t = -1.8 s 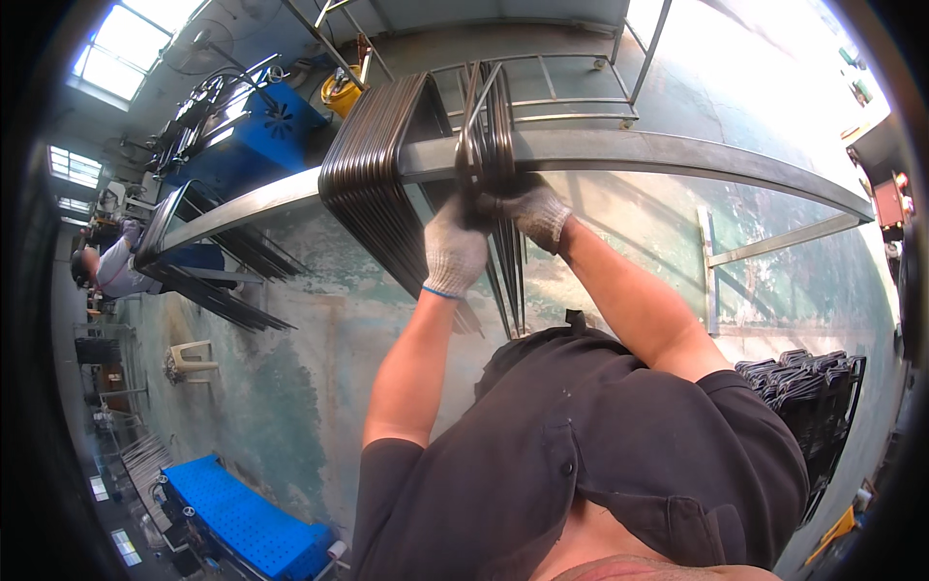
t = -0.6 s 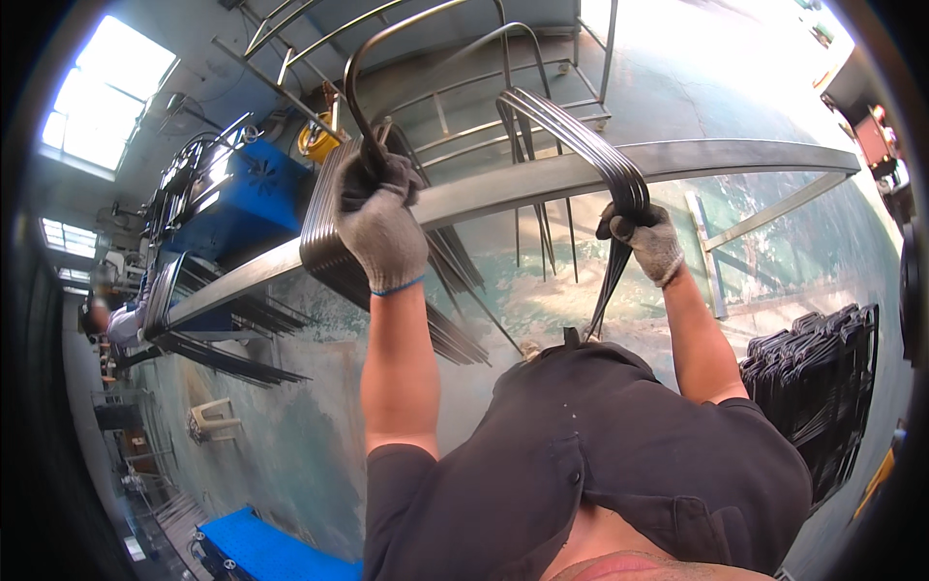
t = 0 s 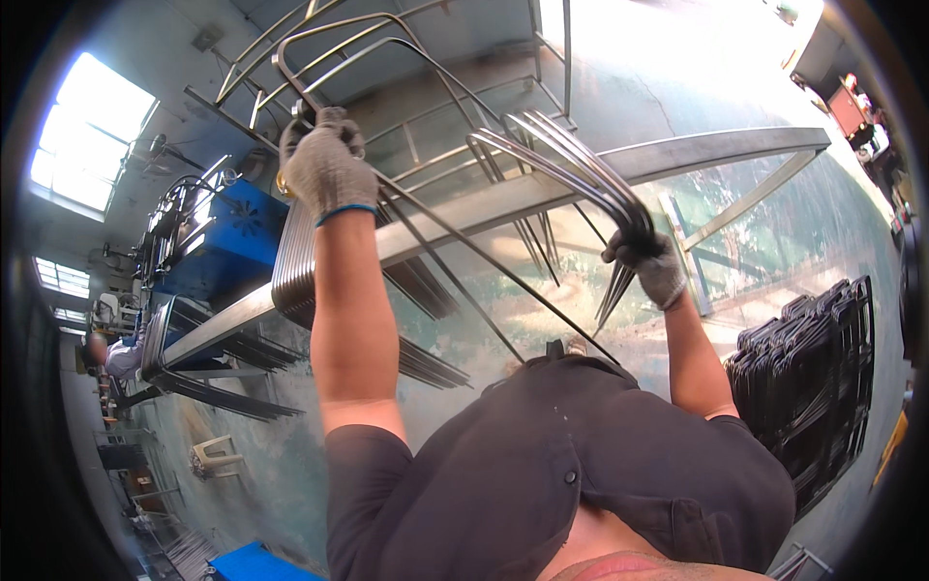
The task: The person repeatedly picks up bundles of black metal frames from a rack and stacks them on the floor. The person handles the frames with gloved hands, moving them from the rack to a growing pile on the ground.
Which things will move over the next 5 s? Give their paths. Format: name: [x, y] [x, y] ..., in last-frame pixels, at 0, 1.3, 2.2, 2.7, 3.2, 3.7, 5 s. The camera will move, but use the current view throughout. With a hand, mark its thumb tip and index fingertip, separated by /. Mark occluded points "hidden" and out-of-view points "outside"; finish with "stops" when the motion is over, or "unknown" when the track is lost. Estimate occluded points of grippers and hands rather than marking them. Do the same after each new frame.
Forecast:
bundle of black U-shaped metal frames: [581, 174] [414, 234] [399, 236] [423, 238] [519, 247] [524, 253] [725, 150]
left hand: [331, 105]/[318, 110] [440, 292]/[426, 280] [395, 330]/[384, 321] [455, 270]/[454, 253] [575, 363]/[591, 345] [542, 286]/[573, 262] [799, 184]/[799, 185]
right hand: [615, 254]/[612, 244] [407, 298]/[413, 269] [401, 292]/[399, 284] [613, 266]/[644, 234] [566, 233]/[525, 255] [595, 360]/[575, 338] [732, 229]/[721, 229]

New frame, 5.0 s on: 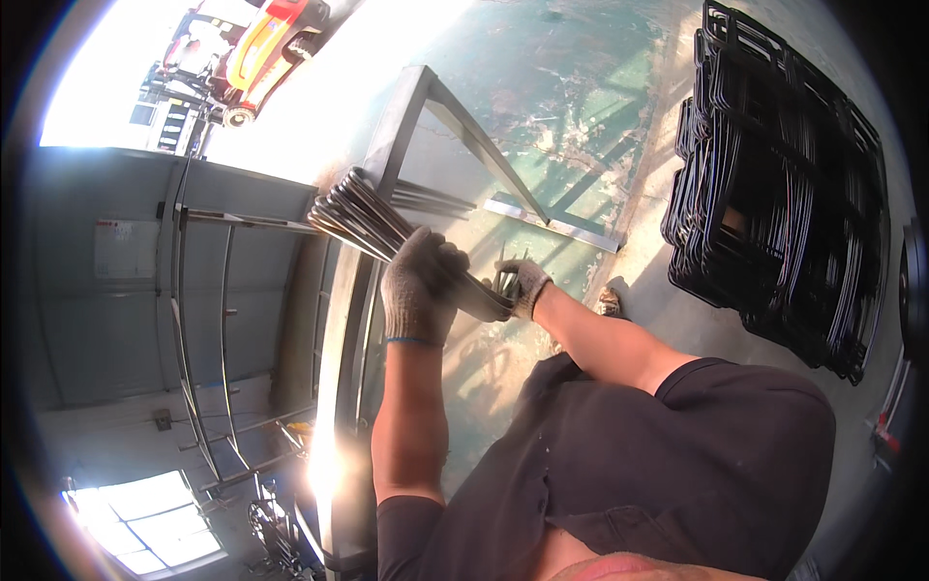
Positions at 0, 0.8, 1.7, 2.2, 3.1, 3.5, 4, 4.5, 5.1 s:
bundle of black U-shaped metal frames: [399, 244] [389, 76] [707, 191] [712, 219] [692, 163] hidden hidden hidden hidden
left hand: [432, 236]/[429, 246] [490, 82]/[502, 58] [677, 157]/[676, 147] [687, 184]/[683, 173] [619, 216]/[600, 214] [542, 333]/[527, 336] [470, 471]/[466, 472] [435, 526]/[429, 527] [384, 553]/[376, 553]
right hand: [496, 263]/[489, 275] [593, 113]/[595, 121] [803, 271]/[800, 275] [787, 280]/[780, 298] [677, 185]/[688, 182] [652, 186]/[664, 174] [487, 365]/[476, 354] [377, 533]/[370, 518] [374, 525]/[373, 524]

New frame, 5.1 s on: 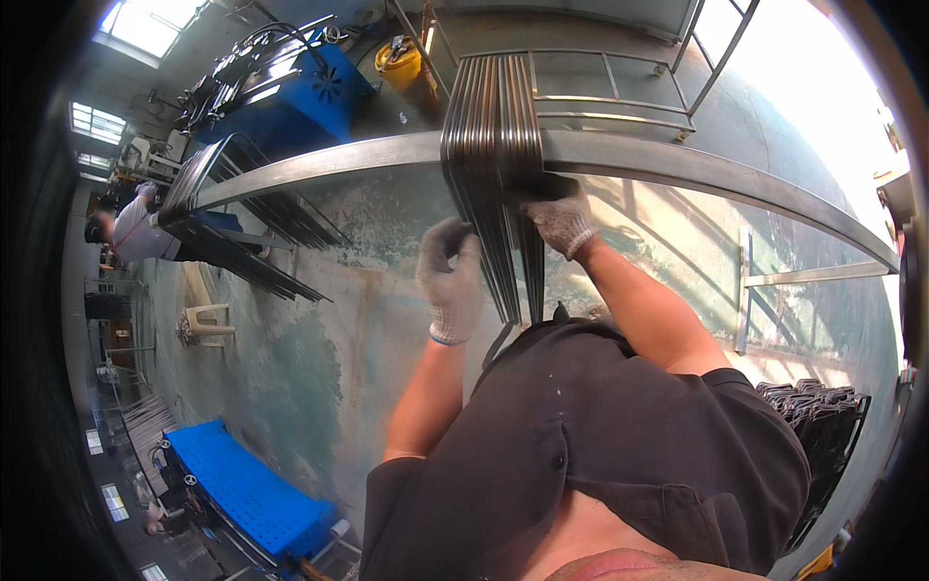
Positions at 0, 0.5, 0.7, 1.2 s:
left hand: [468, 237]/[456, 221] [485, 226]/[462, 199] [473, 219]/[448, 194] [477, 211]/[454, 186]
right hand: [521, 202]/[509, 196] [552, 195]/[555, 186] [546, 194]/[550, 185] [537, 194]/[540, 184]

